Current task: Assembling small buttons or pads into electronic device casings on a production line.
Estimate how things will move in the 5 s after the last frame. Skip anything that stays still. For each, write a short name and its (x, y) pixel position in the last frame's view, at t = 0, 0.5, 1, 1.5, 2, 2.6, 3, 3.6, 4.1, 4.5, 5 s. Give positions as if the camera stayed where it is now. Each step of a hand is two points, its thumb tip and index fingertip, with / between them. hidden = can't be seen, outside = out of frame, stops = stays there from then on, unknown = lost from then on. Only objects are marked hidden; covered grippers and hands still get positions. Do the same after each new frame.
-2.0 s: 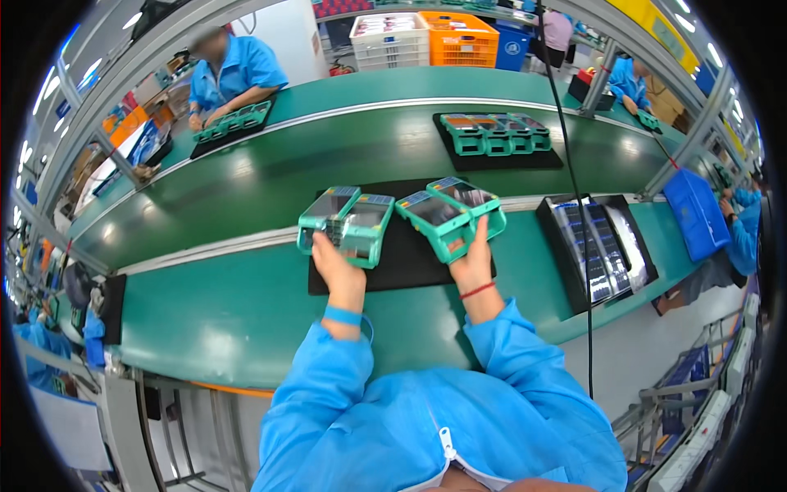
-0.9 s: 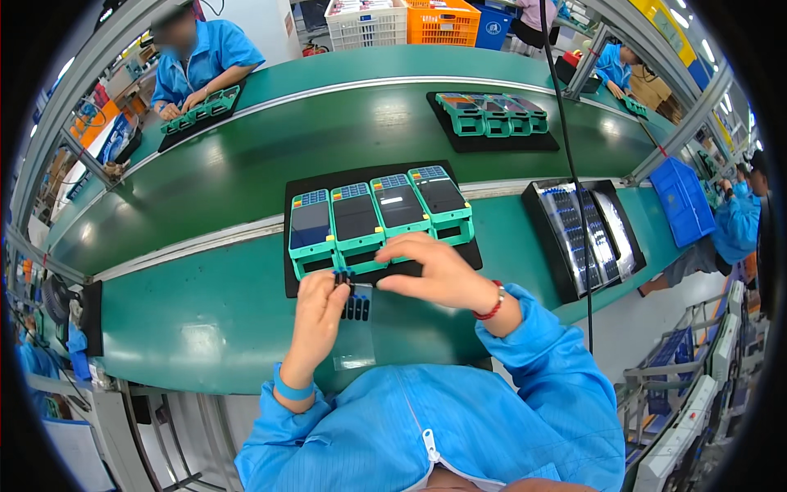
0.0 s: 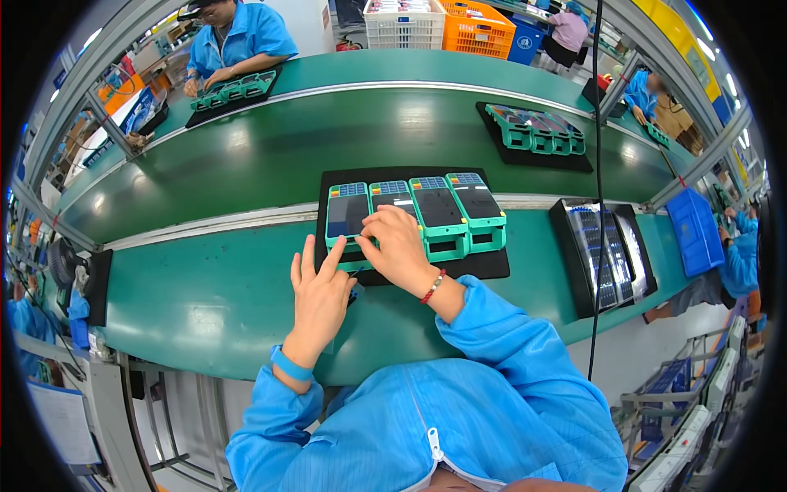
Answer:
clear film sheet of small black pads: (352, 295) (349, 296) (382, 316) (367, 304) (391, 298) (392, 311) (396, 297) (434, 288) (412, 287) stops
left hand: (349, 280)/(340, 285) (344, 279)/(339, 281) (376, 283)/(377, 283) (346, 264)/(361, 278) (391, 279)/(382, 279) (390, 270)/(396, 271) (377, 254)/(400, 271) (435, 272)/(423, 272) (385, 239)/(397, 247) (420, 282)/(406, 246) (421, 272)/(415, 257)
right hand: (361, 240)/(367, 237) (360, 236)/(370, 222) (388, 272)/(395, 264) (420, 261)/(428, 255) (411, 239)/(415, 233) (407, 241)/(411, 228) (456, 255)/(464, 254) (462, 223)/(475, 208) (429, 285)/(433, 250) (429, 313)/(420, 297) (431, 284)/(427, 277)

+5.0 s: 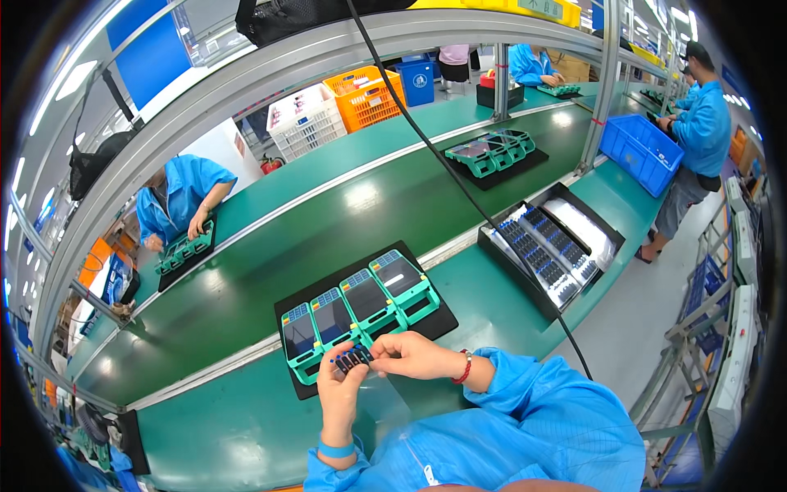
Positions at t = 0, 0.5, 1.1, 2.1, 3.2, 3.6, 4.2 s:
black foam mat: (364, 317) (364, 317) (364, 317) (364, 317) (323, 301) (319, 258) (224, 416)
pair of green device casings: (320, 330) (320, 330) (320, 330) (320, 330) (287, 313) (291, 260) (202, 405)
pair of green device casings: (389, 293) (389, 293) (389, 293) (389, 293) (344, 282) (344, 239) (240, 411)
clear film sheet of small black pads: (366, 375) (367, 368) (399, 348) hidden (325, 364) (318, 363) (354, 346)
left hand: (362, 362)/(354, 351) (360, 357)/(364, 362) (395, 350)/(388, 352) (415, 336)/(408, 337) (317, 370)/(322, 360) (309, 367)/(316, 362) (330, 327)/(341, 334)
right hand: (374, 368)/(372, 362) (379, 356)/(376, 340) (426, 284)/(430, 281) (437, 271)/(434, 261) (360, 262)/(350, 287) (341, 223)/(337, 235) (342, 321)/(344, 322)

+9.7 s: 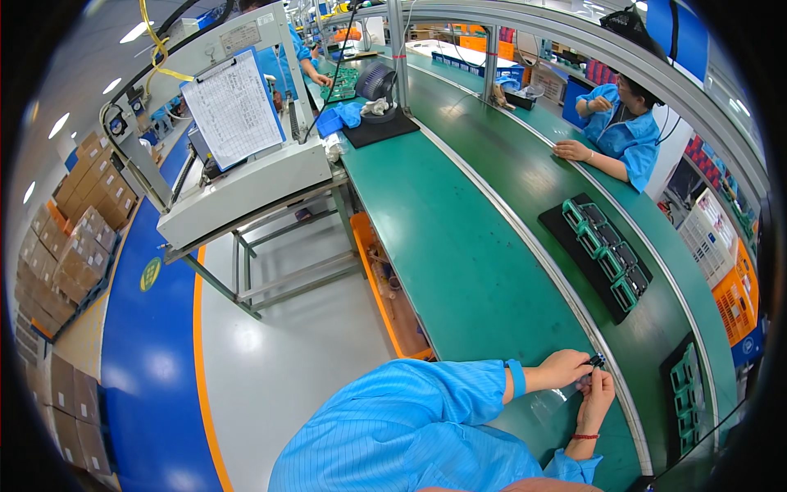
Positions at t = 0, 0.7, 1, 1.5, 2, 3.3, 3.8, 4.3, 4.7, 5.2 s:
clear film sheet of small black pads: (571, 387) (572, 391) (558, 359) (546, 336) (544, 321) (572, 353) (570, 325) (543, 334) (559, 344) (516, 367)
black foam mat: (595, 257) (595, 257) (595, 257) (605, 262) (605, 297) (589, 373) stops
pair of green device casings: (589, 229) (589, 229) (589, 229) (602, 232) (612, 264) (619, 347) (587, 320) (587, 333) stops
pair of green device casings: (622, 277) (622, 277) (622, 277) (634, 280) (622, 324) (654, 390) (627, 388) stops
left hand: (589, 367)/(577, 369) (591, 368)/(581, 370) (577, 334)/(575, 338) (556, 310)/(554, 321) (549, 297)/(546, 302) (596, 343)/(598, 337) (568, 298)/(573, 299) (557, 290)/(561, 298) (564, 330)/(562, 336) (547, 345)/(542, 343)

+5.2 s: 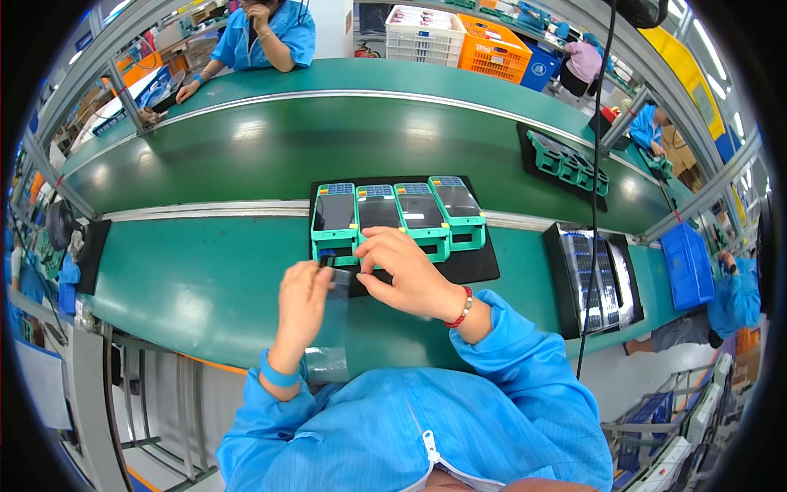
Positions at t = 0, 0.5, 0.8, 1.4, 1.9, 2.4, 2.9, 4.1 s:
clear film sheet of small black pads: (328, 317) (330, 289) (324, 291) (329, 286) (333, 313) (375, 287) (374, 287) (415, 284)
left hand: (328, 275)/(325, 277) (328, 276)/(319, 277) (323, 275)/(312, 277) (331, 278)/(321, 278) (337, 277)/(339, 282) (366, 280)/(359, 278) (370, 279)/(360, 278) (413, 274)/(403, 270)
right hand: (365, 275)/(372, 266) (343, 234)/(347, 231) (342, 228)/(348, 227) (349, 227)/(357, 208) (355, 262)/(357, 253) (390, 235)/(394, 231) (392, 231)/(403, 204) (442, 229)/(457, 208)

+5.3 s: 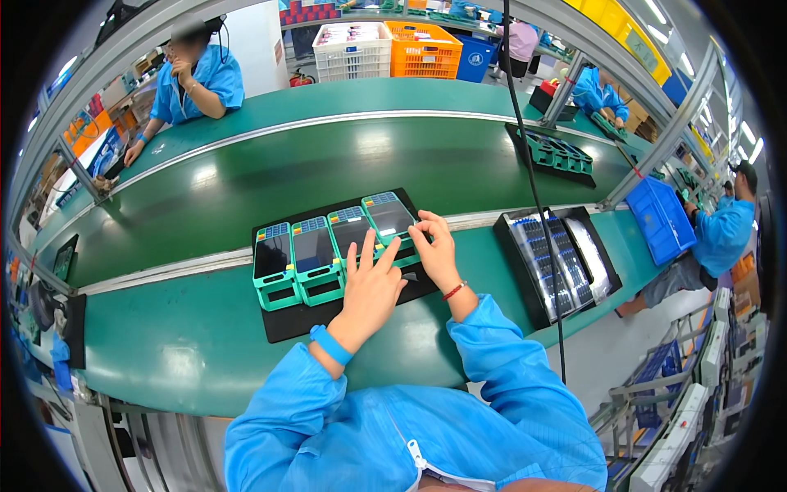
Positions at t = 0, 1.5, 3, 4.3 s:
clear film sheet of small black pads: hidden (294, 363) (581, 254) (573, 262)
left hand: (401, 284)/(391, 282) (296, 330)/(300, 339) (307, 303)/(305, 289) (292, 308)/(288, 292)
right hand: (409, 230)/(414, 228) (356, 292)/(344, 320) (601, 269)/(595, 259) (498, 283)/(525, 274)

